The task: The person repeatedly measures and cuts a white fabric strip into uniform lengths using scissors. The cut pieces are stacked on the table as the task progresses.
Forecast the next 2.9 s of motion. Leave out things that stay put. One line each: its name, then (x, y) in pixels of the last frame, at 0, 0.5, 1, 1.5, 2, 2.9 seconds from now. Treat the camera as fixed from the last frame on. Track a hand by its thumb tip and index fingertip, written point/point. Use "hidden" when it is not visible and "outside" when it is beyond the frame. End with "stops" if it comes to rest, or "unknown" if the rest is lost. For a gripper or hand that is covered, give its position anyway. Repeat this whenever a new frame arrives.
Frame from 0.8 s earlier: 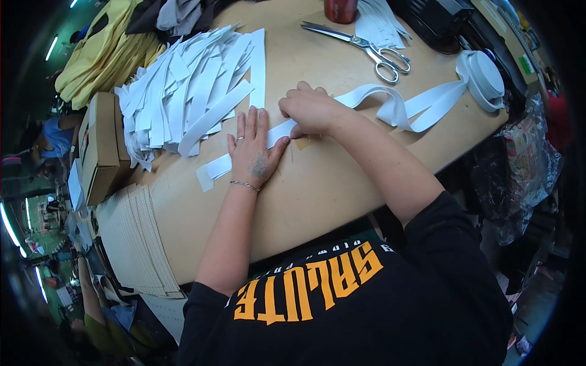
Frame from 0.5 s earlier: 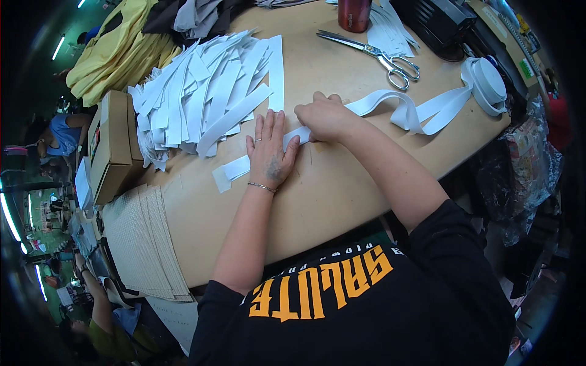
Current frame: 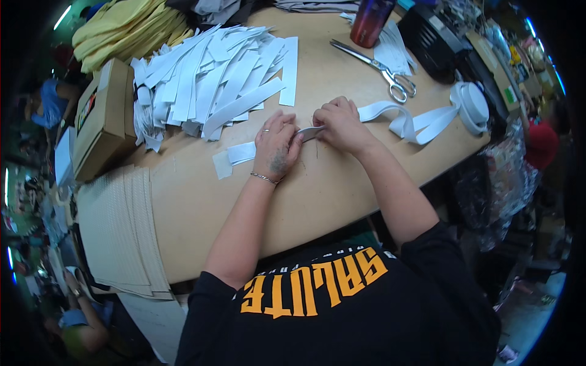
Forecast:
long white fabric strip with roll: (403, 122) (433, 125) (425, 125) (409, 139) (365, 129) (369, 131)
short white fabric piece: (249, 151) (257, 43) hidden hidden hidden hidden
left hand: (300, 135)/(296, 129) (244, 57)/(235, 56) (342, 106)/(341, 131) (303, 159)/(305, 156) (194, 200)/(201, 196) (187, 223)/(191, 217)
right hand: (322, 137)/(315, 122) (366, 128)/(360, 112) (359, 122)/(355, 116) (327, 163)/(324, 126) (329, 161)/(311, 127) (447, 99)/(442, 91)

